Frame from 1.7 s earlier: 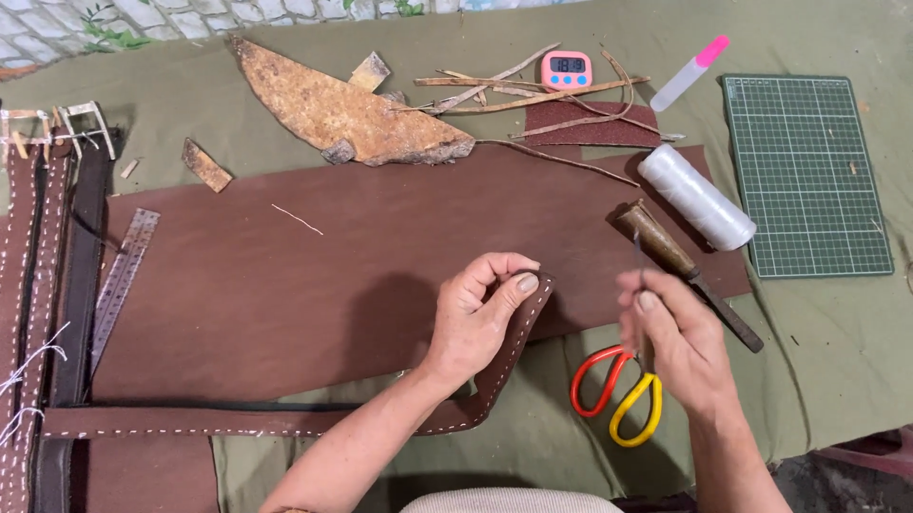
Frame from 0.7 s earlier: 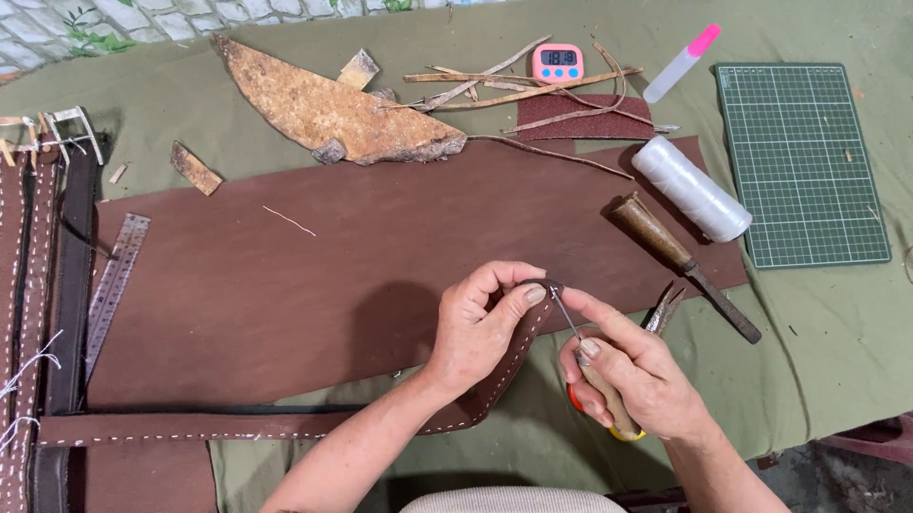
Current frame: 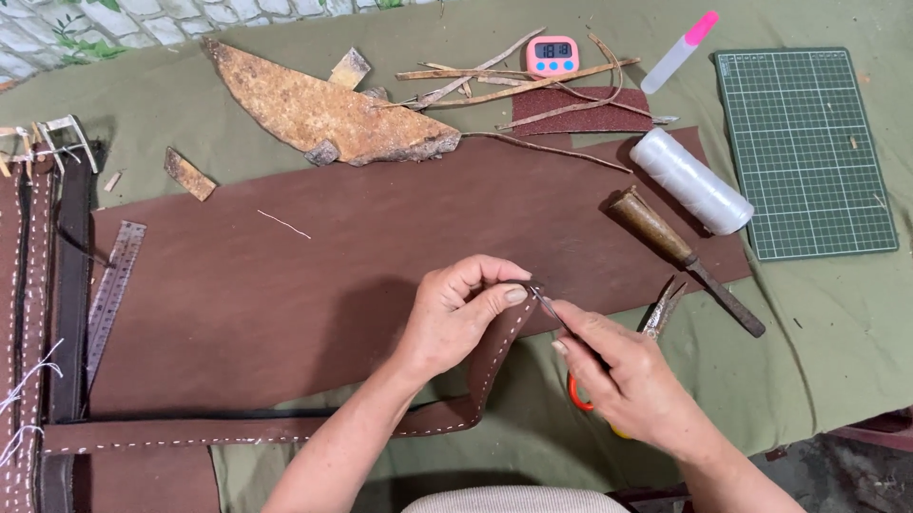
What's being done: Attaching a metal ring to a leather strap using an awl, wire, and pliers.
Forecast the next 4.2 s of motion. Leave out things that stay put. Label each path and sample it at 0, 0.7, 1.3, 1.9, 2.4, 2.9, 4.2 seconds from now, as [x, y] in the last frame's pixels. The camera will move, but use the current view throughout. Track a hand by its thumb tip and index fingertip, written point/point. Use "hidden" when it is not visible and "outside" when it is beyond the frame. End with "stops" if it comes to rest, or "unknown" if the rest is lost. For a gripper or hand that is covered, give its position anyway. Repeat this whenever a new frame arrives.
brown leather strap with white stitching: [435, 418] [434, 411] [442, 410] [464, 396] [449, 399] stops
wooden-handled awl: [585, 349] hidden hidden [614, 304] [608, 276] [612, 279] [606, 258]
left hand: [518, 290]/[524, 280] [515, 270]/[531, 262] [487, 268]/[482, 251] [570, 274]/[567, 254] [534, 263]/[536, 260] [524, 268]/[524, 262] [523, 268]/[524, 261]
right hand: [564, 348]/[549, 306] [514, 296]/[516, 264] [503, 297]/[498, 270] [580, 280]/[577, 275] [585, 285]/[615, 235] [605, 294]/[619, 268] [618, 240]/[622, 245]

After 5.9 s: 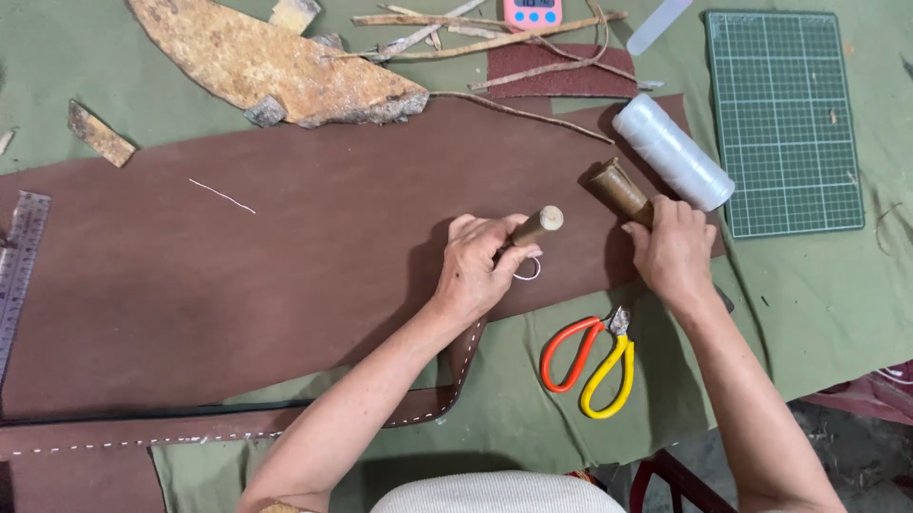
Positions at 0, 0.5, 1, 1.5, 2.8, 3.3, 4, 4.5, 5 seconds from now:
brown leather strap with white stitching: [419, 405] [421, 412] [413, 412] [420, 409] [403, 413] [405, 410] [417, 411] [417, 411] [433, 439]
wooden-handled awl: [536, 227] [528, 236] [533, 238] [534, 238] [560, 252] [564, 285] [560, 313] [556, 315] [544, 356]
wooden-handled chisel: [638, 208] [556, 211] [701, 131] [625, 185] [653, 222] stops
left hand: [538, 250]/[526, 226] [531, 251]/[530, 236] [532, 256]/[530, 244] [535, 259]/[527, 233] [464, 243]/[467, 239] [507, 259]/[489, 243] [504, 259]/[503, 246] [507, 264]/[510, 251] [497, 298]/[500, 288]
right hand: [629, 229]/[658, 199] [576, 261]/[577, 191] [694, 249]/[712, 200] [609, 212]/[635, 159] [538, 262]/[549, 238] [552, 298]/[562, 278] [559, 326]/[570, 317] [545, 334]/[551, 302] [545, 371]/[536, 334]

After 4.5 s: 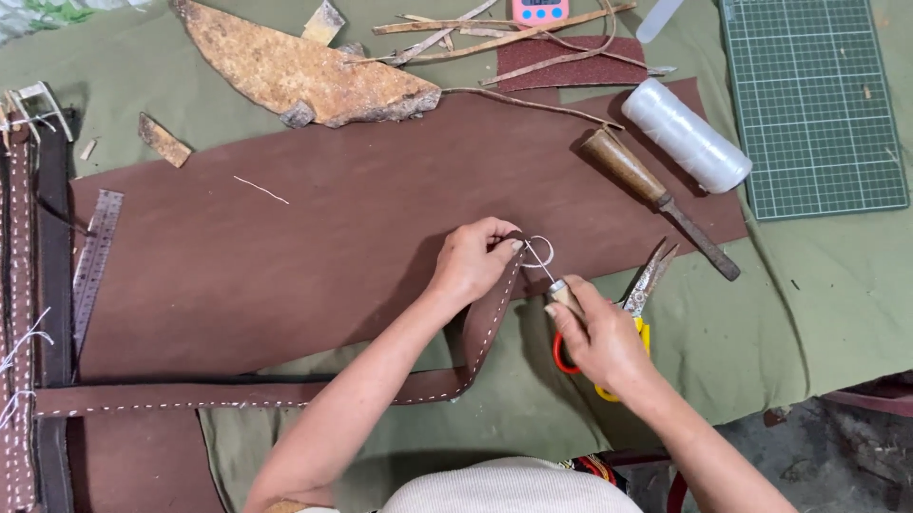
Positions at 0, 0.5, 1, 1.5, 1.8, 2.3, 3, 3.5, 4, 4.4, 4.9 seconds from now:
brown leather strap with white stitching: [428, 383] [431, 394] [449, 395] [436, 403] [431, 402] [425, 399] [439, 396] [439, 405] stops
wooden-handled awl: [564, 296] [541, 326] [547, 343] [544, 354] [534, 354] [517, 340] [508, 337] [496, 410] [490, 425] [483, 441] [475, 446]
left hand: [513, 246]/[516, 234] [491, 267]/[494, 259] [484, 291]/[489, 283] [473, 303]/[486, 301] [467, 301]/[480, 299] [457, 296]/[469, 289] [472, 302]/[470, 305] [495, 335]/[487, 331] [507, 353]/[501, 339] [506, 358]/[503, 339] [500, 359]/[494, 341]
right hand: [552, 314]/[559, 284] [542, 340]/[534, 306] [541, 365]/[553, 327] [540, 368]/[540, 348] [534, 361]/[527, 353] [513, 354]/[519, 336] [495, 352]/[515, 328] [535, 327]/[515, 300] [529, 330]/[514, 330] [520, 316]/[499, 331] [485, 323]/[470, 335]

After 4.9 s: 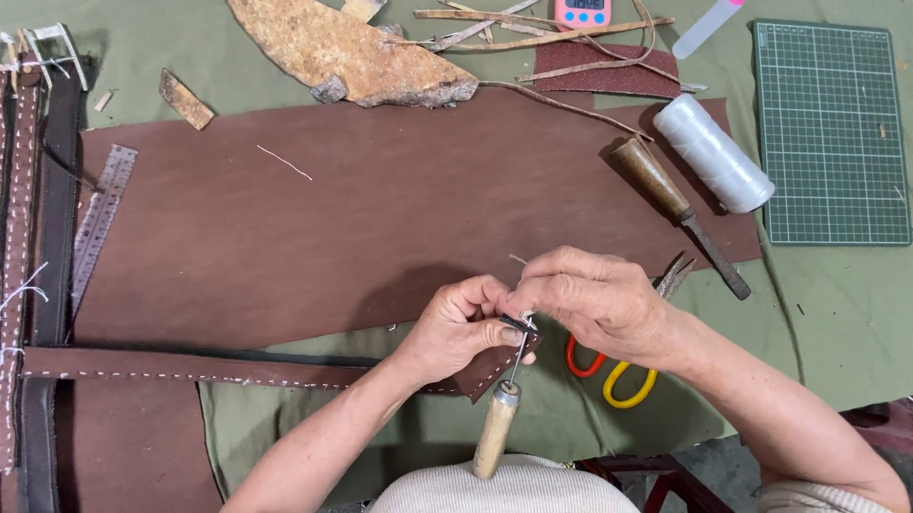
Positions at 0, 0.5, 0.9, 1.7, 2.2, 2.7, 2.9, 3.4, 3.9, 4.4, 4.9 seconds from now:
brown leather strap with white stitching: [468, 382] [468, 382] [467, 384] [460, 374] [464, 372] [463, 376] [461, 379] [457, 377] [447, 376] [442, 377] [432, 379]
wooden-handled awl: [496, 423] [495, 426] [513, 411] [526, 380] [520, 352] [527, 350] [530, 351] [534, 346] [520, 354] [500, 302] [505, 315]
left hand: [527, 339]/[521, 321] [517, 339]/[525, 293] [529, 333]/[527, 311] [485, 307]/[485, 297] [481, 306]/[480, 297] [478, 316]/[480, 304] [483, 320]/[483, 310] [480, 317]/[482, 308] [467, 311]/[468, 302] [462, 250]/[461, 239] [466, 239]/[469, 238]
right hand: [523, 299]/[508, 309] [532, 298]/[524, 302] [530, 296]/[523, 288] [537, 351]/[499, 382] [527, 366]/[512, 346] [518, 371]/[529, 336] [517, 371]/[535, 335] [519, 365]/[539, 330] [521, 368]/[511, 352] [497, 318]/[502, 291] [510, 290]/[483, 317]

